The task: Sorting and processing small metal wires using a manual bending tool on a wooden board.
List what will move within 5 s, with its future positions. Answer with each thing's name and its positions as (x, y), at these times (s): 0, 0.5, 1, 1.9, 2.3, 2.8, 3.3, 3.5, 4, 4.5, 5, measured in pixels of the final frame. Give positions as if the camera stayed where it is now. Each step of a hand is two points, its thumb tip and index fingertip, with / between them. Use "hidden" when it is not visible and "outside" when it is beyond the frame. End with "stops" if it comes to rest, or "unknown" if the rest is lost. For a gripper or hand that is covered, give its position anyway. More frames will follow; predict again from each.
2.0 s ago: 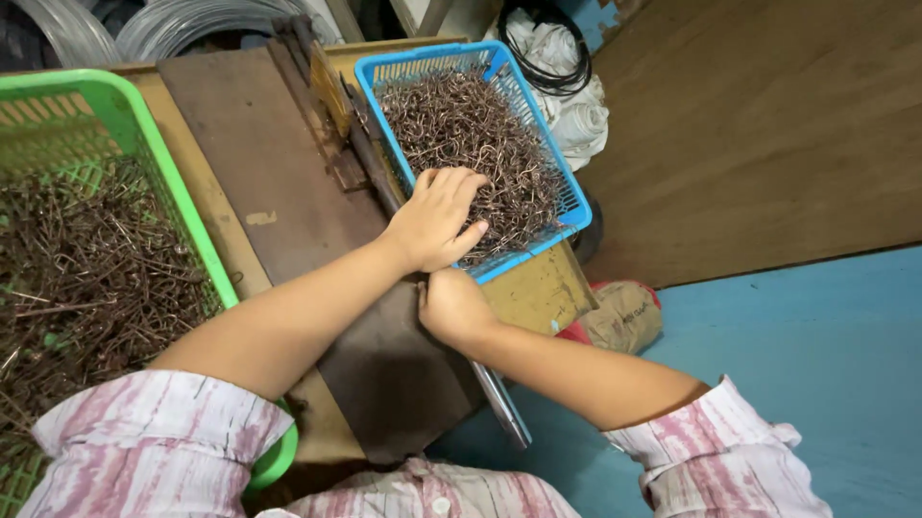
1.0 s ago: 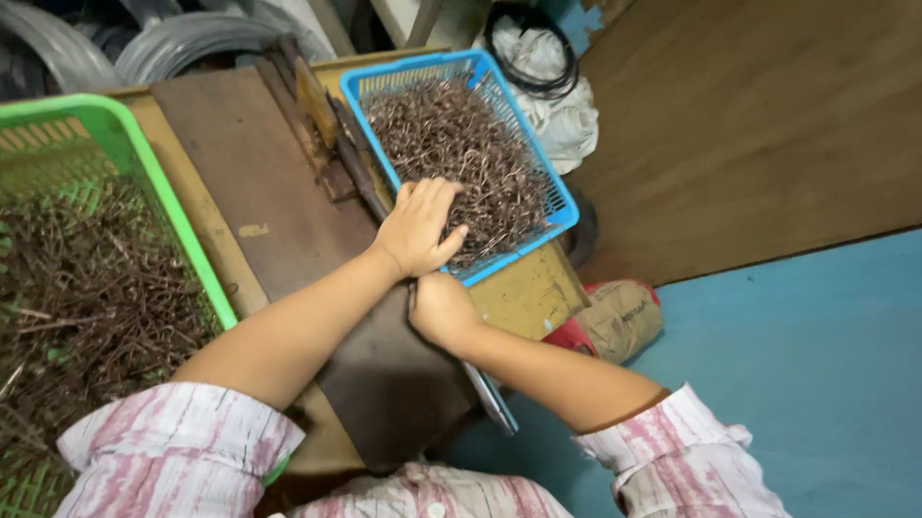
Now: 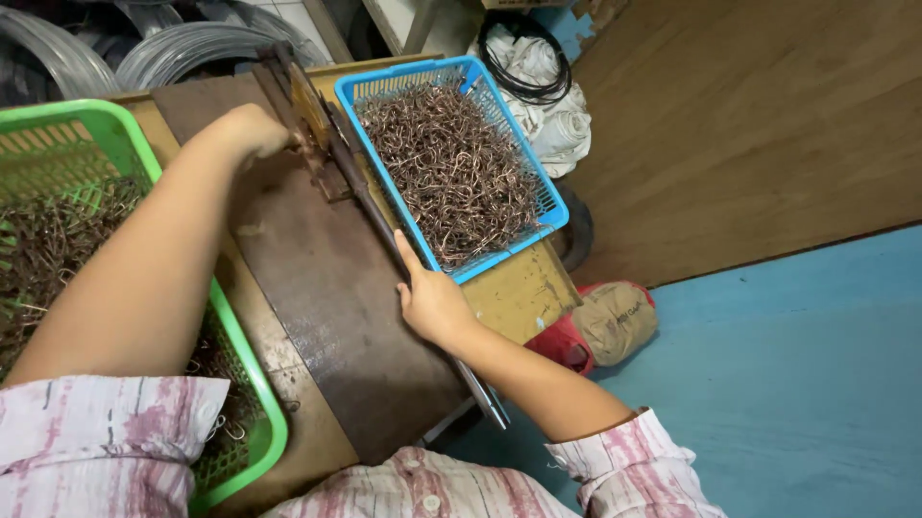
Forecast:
long metal lever of the bending tool: (402, 259) (413, 237) (414, 263) (401, 269) (403, 269) (403, 270) (402, 269) (401, 270) (397, 273) (397, 262) (393, 239)
small copper wire hook: (307, 144) (319, 154) (325, 186) (335, 185) (335, 182) (338, 184) hidden hidden hidden hidden hidden
left hand: (299, 138)/(271, 145) (313, 162)/(296, 164) (299, 211)/(302, 205) (320, 219)/(315, 208) (324, 218)/(319, 205) (328, 229)/(318, 207) (314, 139)/(281, 70) (308, 155)/(239, 95) (236, 290)/(150, 236) (108, 291)/outside (156, 278)/(52, 278)
right hand: (401, 291)/(400, 234) (410, 278)/(409, 213) (409, 295)/(412, 234) (396, 304)/(406, 251) (399, 301)/(407, 250) (399, 302)/(410, 251) (402, 301)/(414, 249) (402, 302)/(414, 249) (398, 302)/(407, 248) (394, 288)/(399, 237) (397, 282)/(401, 234)

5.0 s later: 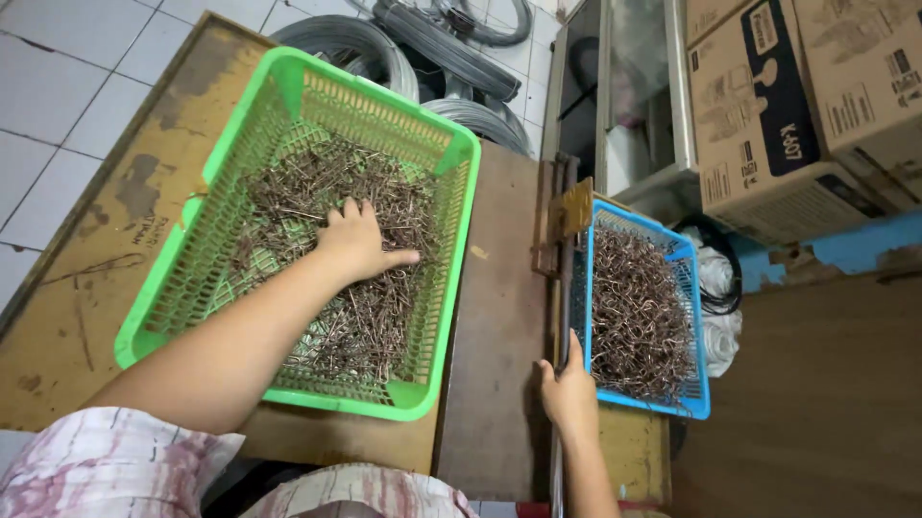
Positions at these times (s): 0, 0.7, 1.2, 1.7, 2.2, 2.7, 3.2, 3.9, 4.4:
small copper wire hook: hidden hidden hidden hidden hidden hidden (402, 228) (409, 223) (428, 217)
left hand: (420, 247)/(364, 204) (392, 257)/(381, 214) (394, 256)/(384, 215) (398, 240)/(394, 202) (394, 240)/(407, 210) (391, 234)/(393, 219) (398, 233)/(402, 220) (405, 253)/(412, 224) (412, 245)/(416, 221)

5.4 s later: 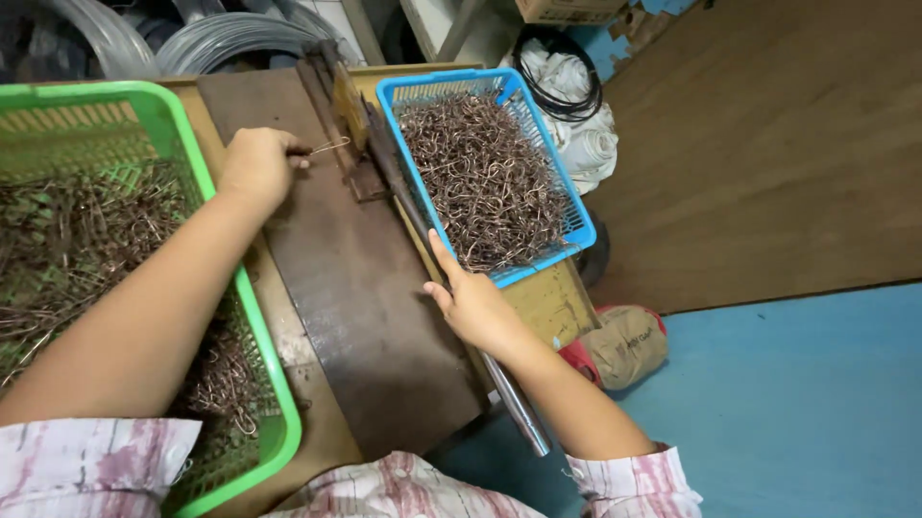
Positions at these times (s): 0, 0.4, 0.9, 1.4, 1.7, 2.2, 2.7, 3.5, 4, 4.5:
small copper wire hook: (329, 147) (339, 143) (347, 140) (366, 134) (366, 134) (366, 135) (361, 147) stops
left hand: (304, 164)/(309, 151) (314, 157)/(317, 146) (326, 154)/(332, 141) (338, 150)/(346, 139) (340, 150)/(347, 139) (340, 152)/(343, 134) (444, 199)/(464, 153) (482, 228)/(485, 181) stops
right hand: (430, 291)/(431, 232) (429, 292)/(429, 231) (428, 290)/(428, 231) (422, 300)/(425, 233) (423, 297)/(425, 232) (425, 294)/(426, 232) (428, 292)/(438, 250) (430, 290)/(445, 270) (432, 297)/(444, 286) (435, 295)/(446, 280)

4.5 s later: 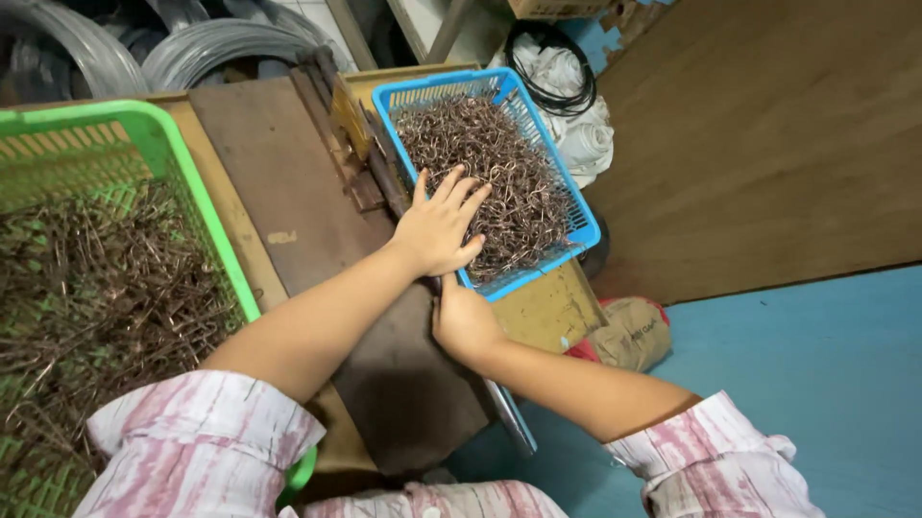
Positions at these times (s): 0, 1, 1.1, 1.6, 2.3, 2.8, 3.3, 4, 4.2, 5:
long metal lever of the bending tool: (426, 269) (432, 267) (431, 265) (426, 267) (427, 269) (428, 268) (424, 267) (444, 258) (435, 265) (433, 270)
small copper wire hook: (351, 165) (351, 165) (351, 165) (351, 165) (359, 154) (357, 152) (352, 155) (359, 181) (351, 171) (383, 199)
left hand: (479, 242)/(486, 186) (479, 250)/(482, 192) (482, 246)/(482, 188) (331, 132)/(314, 115) (341, 156)/(339, 152) (340, 148)/(336, 154) (337, 152)/(337, 148) (345, 204)/(343, 183) (345, 206)/(333, 169) (388, 231)/(374, 203)
right hand: (436, 303)/(447, 288) (432, 301)/(442, 286) (433, 300)/(444, 283) (437, 311)/(432, 254) (437, 311)/(436, 252) (436, 311)/(437, 256) (427, 315)/(433, 256) (440, 298)/(444, 237) (431, 307)/(436, 248) (430, 301)/(434, 261)

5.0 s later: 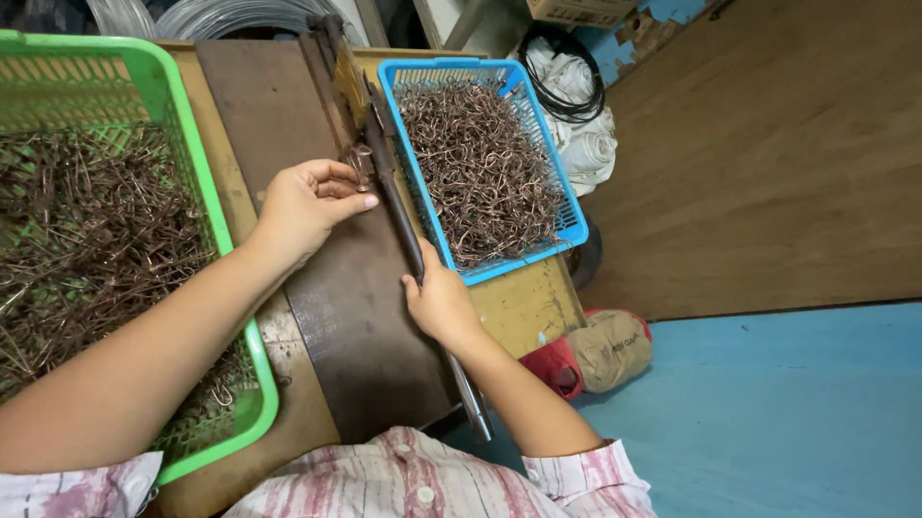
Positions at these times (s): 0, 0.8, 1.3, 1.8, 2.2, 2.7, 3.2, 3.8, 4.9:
long metal lever of the bending tool: (412, 250) (413, 251) (412, 250) (410, 251) (412, 253) (414, 231) stops
left hand: (370, 204)/(359, 175) (363, 205)/(357, 168) (418, 189)/(431, 120) (240, 219)/(192, 140) (193, 262)/(114, 183) (178, 255)/(31, 185) (142, 246)/(39, 186) (161, 250)/(118, 233) (129, 252)/(86, 195)
right hand: (406, 281)/(415, 242) (407, 282)/(418, 246) (410, 283)/(418, 240) (408, 283)/(420, 243) (408, 281)/(422, 239) (409, 269)/(423, 234) (418, 265)/(429, 228) (415, 266)/(425, 231) (407, 268)/(421, 233)

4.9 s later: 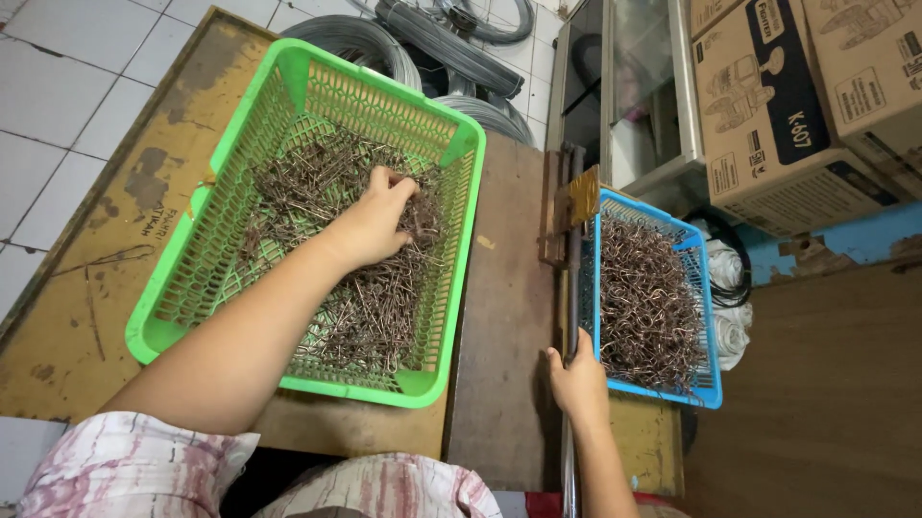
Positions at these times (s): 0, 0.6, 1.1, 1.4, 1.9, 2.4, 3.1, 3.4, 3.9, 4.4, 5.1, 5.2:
left hand: (408, 237)/(411, 193) (422, 217)/(424, 209) (438, 217)/(435, 210) (430, 192)/(428, 182) (408, 179)/(406, 157) (417, 201)/(412, 173) (416, 197)/(427, 191) (387, 222)/(416, 193) (409, 219)/(413, 207) (413, 200)/(423, 168) (429, 238)/(441, 195) (428, 234)/(438, 198)

